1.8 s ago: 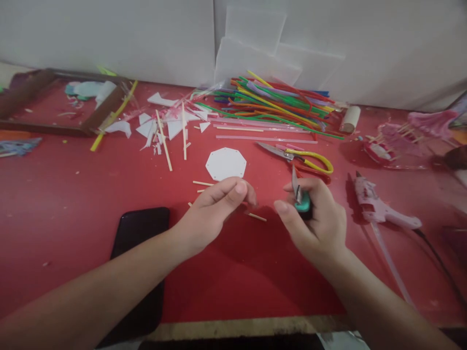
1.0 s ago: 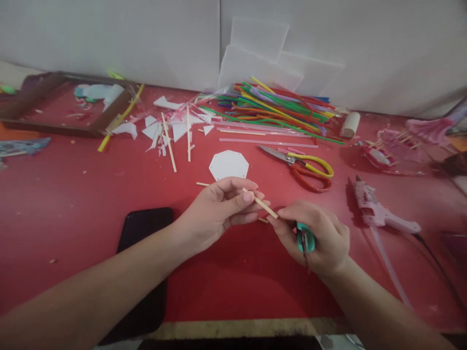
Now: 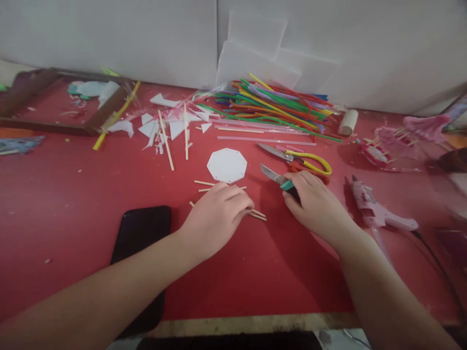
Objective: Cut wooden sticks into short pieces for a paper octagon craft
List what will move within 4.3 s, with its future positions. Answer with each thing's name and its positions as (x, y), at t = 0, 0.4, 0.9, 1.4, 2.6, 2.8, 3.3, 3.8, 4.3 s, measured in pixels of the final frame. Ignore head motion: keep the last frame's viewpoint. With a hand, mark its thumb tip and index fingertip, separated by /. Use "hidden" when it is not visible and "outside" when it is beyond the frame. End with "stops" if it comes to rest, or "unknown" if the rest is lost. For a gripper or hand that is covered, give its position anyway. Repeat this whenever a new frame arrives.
green and black utility knife: (289, 187) (288, 188) (297, 180) (275, 219) (275, 228) (274, 229) (274, 230) (270, 242) (273, 245)
short wooden stick: (257, 217) (258, 219) (258, 197) (258, 204) (259, 214) (259, 215) (259, 217) (252, 232) (252, 237)
left hand: (249, 208)/(250, 212) (252, 214)/(250, 218) (250, 199)/(263, 198) (255, 209)/(256, 221) (269, 246)/(251, 241) (277, 247)/(250, 241) (278, 246)/(252, 243) (280, 268)/(254, 253) (282, 270)/(240, 258)
right hand: (288, 193)/(283, 180) (287, 193)/(283, 181) (292, 193)/(314, 151) (263, 228)/(263, 216) (261, 234)/(277, 236) (261, 239)/(275, 236) (262, 245)/(274, 235) (268, 267)/(274, 249) (266, 252)/(279, 251)

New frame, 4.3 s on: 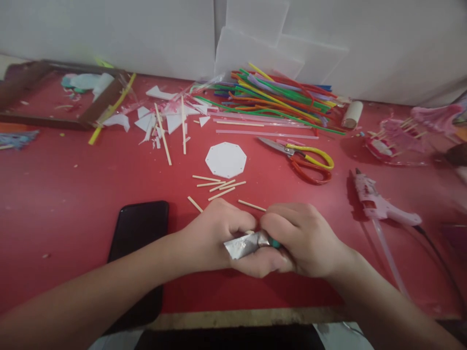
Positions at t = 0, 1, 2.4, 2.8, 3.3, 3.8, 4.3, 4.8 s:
green and black utility knife: (271, 240) (269, 234) (269, 237) (270, 236) (270, 239) (291, 182) (289, 184) (301, 192)
short wooden stick: (250, 232) (252, 226) (251, 227) (252, 227) (251, 232) (245, 215) (239, 199) (234, 184)
left hand: (280, 266)/(237, 254) (278, 264)/(260, 251) (276, 266)/(255, 253) (278, 265)/(257, 252) (277, 270)/(245, 261) (246, 181)/(219, 206) (234, 164)/(230, 187) (232, 168)/(246, 169)
right hand: (263, 248)/(277, 247) (262, 257)/(274, 244) (257, 246)/(275, 244) (260, 256)/(277, 245) (262, 257)/(276, 248) (278, 182)/(288, 186) (281, 183)/(283, 176) (260, 203)/(259, 208)

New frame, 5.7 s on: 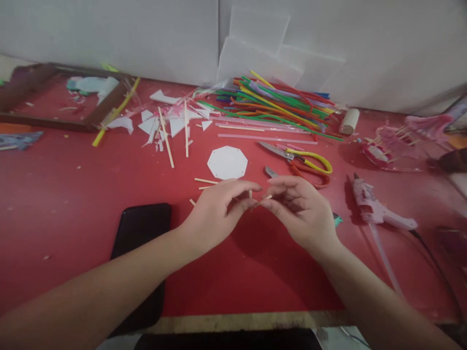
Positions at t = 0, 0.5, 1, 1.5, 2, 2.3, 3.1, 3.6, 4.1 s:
short wooden stick: (263, 200) (259, 204) (258, 204) (260, 225) (266, 216) (273, 214) (270, 210) stops
short wooden stick: (250, 195) (255, 203) (254, 204) (256, 227) (263, 215) (268, 213) (266, 195) (258, 202) (258, 203)
short wooden stick: (224, 196) (224, 196) (224, 196) (224, 196) (224, 196) (227, 194) (249, 209) (259, 198) (257, 198)
left hand: (251, 197)/(258, 191) (244, 204)/(249, 205) (247, 207)/(249, 210) (265, 227)/(252, 222) (255, 221)/(253, 218) (235, 194)/(234, 191) (256, 191)/(255, 188) (252, 199)/(258, 198) (255, 202)/(258, 190)
right hand: (267, 201)/(268, 186) (259, 206)/(256, 204) (258, 206)/(255, 207) (256, 215)/(258, 218) (261, 207)/(263, 210) (267, 201)/(268, 203) (266, 197)/(268, 192) (262, 205)/(256, 202) (258, 205)/(255, 207)

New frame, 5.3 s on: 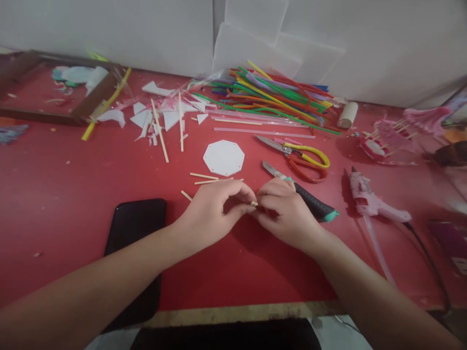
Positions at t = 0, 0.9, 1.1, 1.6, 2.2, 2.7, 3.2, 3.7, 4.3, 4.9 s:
green and black utility knife: (301, 193) (301, 193) (295, 181) (283, 185) (273, 207) (271, 209) (268, 221) (269, 226) (282, 207) (275, 211)
short wooden stick: (253, 203) (241, 186) (240, 174) (242, 178) (257, 197) (256, 199) hidden hidden (248, 188) (257, 199)
left hand: (249, 206)/(252, 206) (250, 179)/(242, 179) (248, 174)/(241, 177) (243, 178)/(242, 197) (263, 222)/(255, 224) (268, 225)/(249, 225) (261, 234)/(231, 229) (259, 242)/(224, 234) (251, 200)/(256, 207) (250, 207)/(255, 220)
right hand: (253, 208)/(259, 217) (272, 208)/(284, 216) (290, 189)/(293, 176) (281, 198)/(278, 178) (258, 213)/(265, 210) (258, 217)/(267, 214) (259, 238)/(263, 225) (259, 249)/(262, 227) (267, 215)/(273, 212) (258, 220)/(267, 215)

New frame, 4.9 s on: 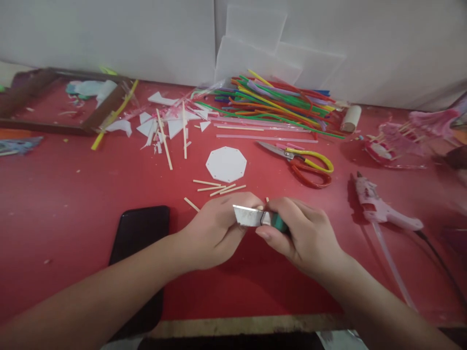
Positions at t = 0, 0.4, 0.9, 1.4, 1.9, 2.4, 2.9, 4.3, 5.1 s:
green and black utility knife: (277, 222) (277, 222) (277, 221) (278, 223) (277, 229) (276, 229) (276, 230) (298, 214) (303, 221)
short wooden stick: (259, 207) hidden hidden hidden hidden hidden (258, 220) (253, 209) (257, 199)
left hand: (252, 215)/(257, 228) (257, 220)/(253, 236) (256, 217)/(253, 235) (257, 235)/(254, 243) (279, 258)/(247, 245) (280, 258)/(245, 242) (280, 260)/(245, 244) (261, 234)/(248, 233) (265, 205)/(263, 214)
right hand: (260, 229)/(270, 223) (259, 231)/(269, 223) (260, 230)/(270, 224) (261, 234)/(269, 227) (259, 242)/(270, 234) (261, 244)/(271, 234) (261, 244)/(272, 237) (270, 220)/(279, 205) (273, 216)/(274, 202)

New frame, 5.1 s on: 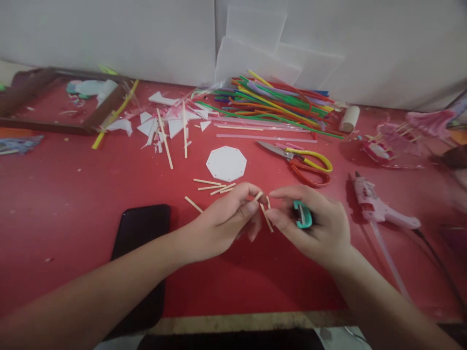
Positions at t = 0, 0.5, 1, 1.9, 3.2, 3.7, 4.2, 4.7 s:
green and black utility knife: (303, 216) (280, 215) (279, 223) (295, 217) (282, 226) (281, 228) (295, 185) (291, 181)
short wooden stick: (258, 197) (261, 203) (262, 212) hidden (263, 215) (262, 217) (254, 197) (252, 193)
left hand: (265, 203)/(263, 212) (262, 217)/(262, 226) (255, 224)/(255, 231) (257, 222)/(258, 239) (251, 224)/(254, 235) (254, 227)/(254, 242) (254, 201)/(265, 203) (254, 193)/(253, 205)
right hand: (273, 213)/(274, 200) (261, 226)/(271, 215) (263, 236)/(277, 229) (277, 234)/(288, 225) (267, 241)/(284, 235) (266, 237)/(284, 232) (282, 188)/(286, 182) (283, 188)/(282, 173)

